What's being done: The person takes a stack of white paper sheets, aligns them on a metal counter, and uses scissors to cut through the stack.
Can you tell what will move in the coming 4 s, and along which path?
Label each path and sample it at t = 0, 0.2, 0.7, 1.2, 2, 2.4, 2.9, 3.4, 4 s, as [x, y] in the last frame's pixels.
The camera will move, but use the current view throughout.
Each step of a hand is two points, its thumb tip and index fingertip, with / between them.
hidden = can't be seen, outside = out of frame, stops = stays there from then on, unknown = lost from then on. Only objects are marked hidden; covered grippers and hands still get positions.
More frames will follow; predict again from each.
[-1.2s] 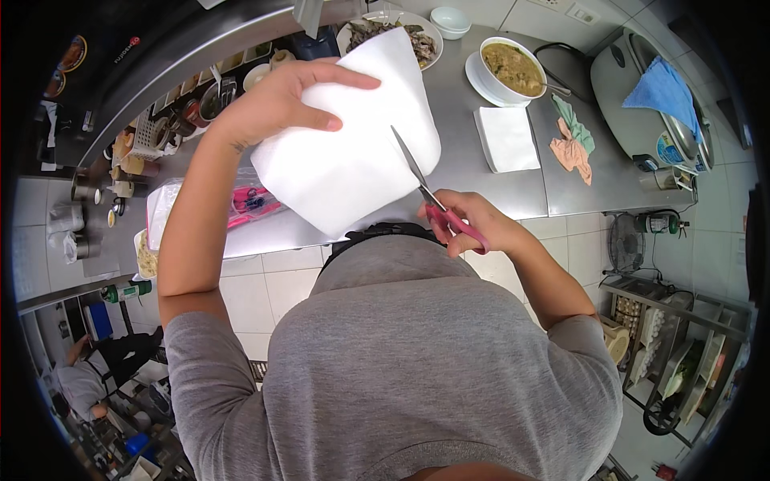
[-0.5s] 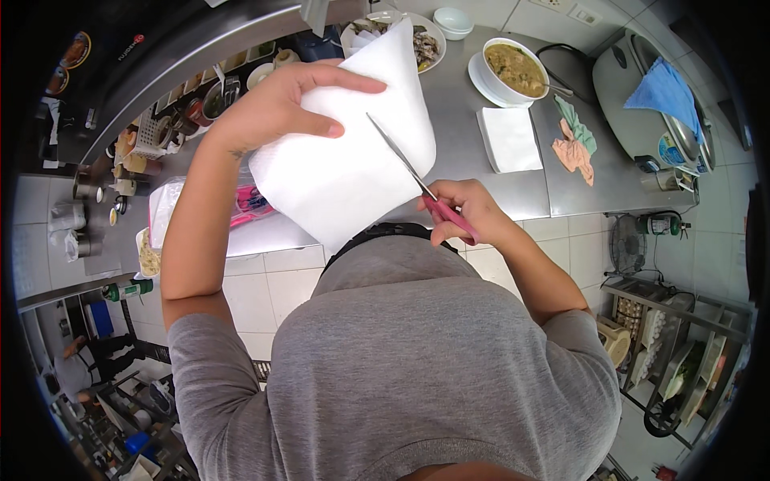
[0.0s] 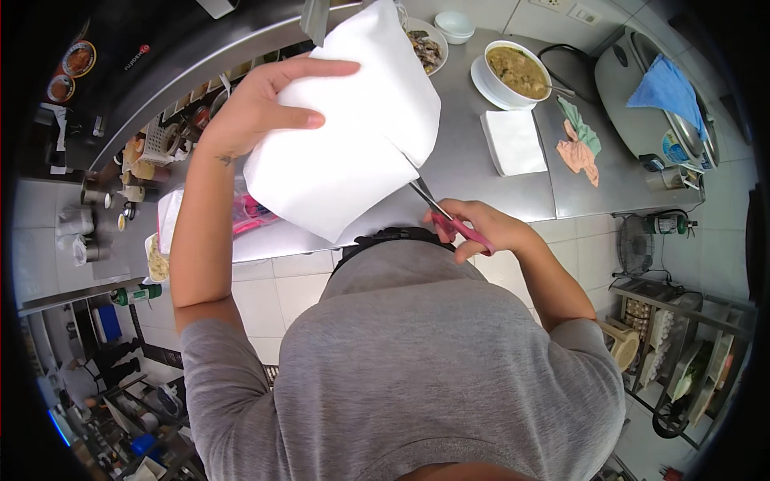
stack of large white paper sheets: [349, 130] [370, 133] [366, 140] [363, 141] [363, 145] [363, 153] [363, 157] [356, 150] [359, 148]
left hand: [325, 129]/[354, 76] [323, 121]/[352, 70] [338, 139]/[360, 84] [337, 148]/[362, 88] [324, 150]/[352, 89] [342, 151]/[365, 93] [350, 159]/[379, 104] [306, 145]/[329, 75] [326, 144]/[347, 80]
right hand: [454, 268]/[431, 221] [469, 283]/[424, 219] [474, 289]/[439, 225] [463, 283]/[441, 233] [453, 290]/[434, 224] [438, 266]/[433, 222] [434, 260]/[428, 221] [464, 293]/[426, 232] [470, 283]/[442, 217]

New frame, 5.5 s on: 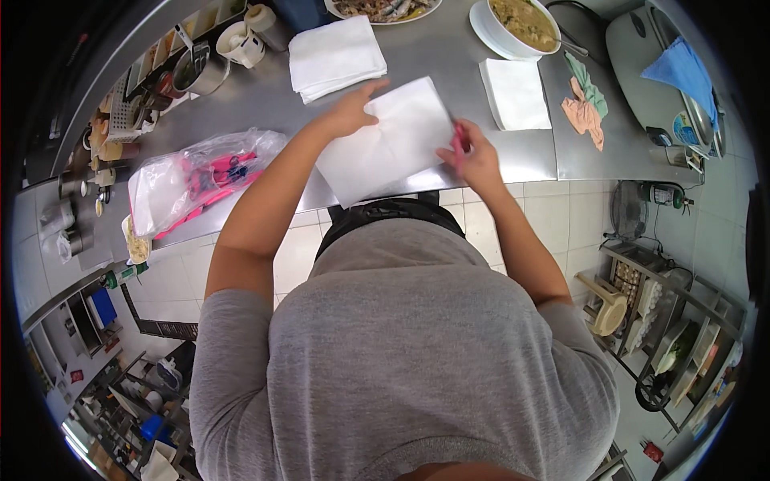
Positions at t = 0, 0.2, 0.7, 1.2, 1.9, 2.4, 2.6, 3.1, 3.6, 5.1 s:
pink-handled scissors: [457, 142] [477, 195] [438, 224] [428, 213] [417, 200] [414, 194] [412, 190] [410, 176] [408, 165] [403, 144]
left hand: [381, 119]/[386, 91] [384, 143]/[385, 118] [388, 174]/[388, 167] [389, 181]/[392, 169] [393, 179]/[396, 172] [391, 183]/[399, 176] [391, 180]/[397, 172] [393, 182]/[400, 174] [400, 188]/[404, 180] [362, 114]/[354, 115]
right hand: [440, 150]/[453, 125] [469, 231]/[471, 200] [446, 254]/[441, 247] [428, 237]/[427, 235] [410, 229]/[418, 221] [406, 225]/[419, 220] [405, 219]/[419, 213] [401, 202]/[415, 203] [401, 188]/[419, 194] [404, 173]/[429, 171]

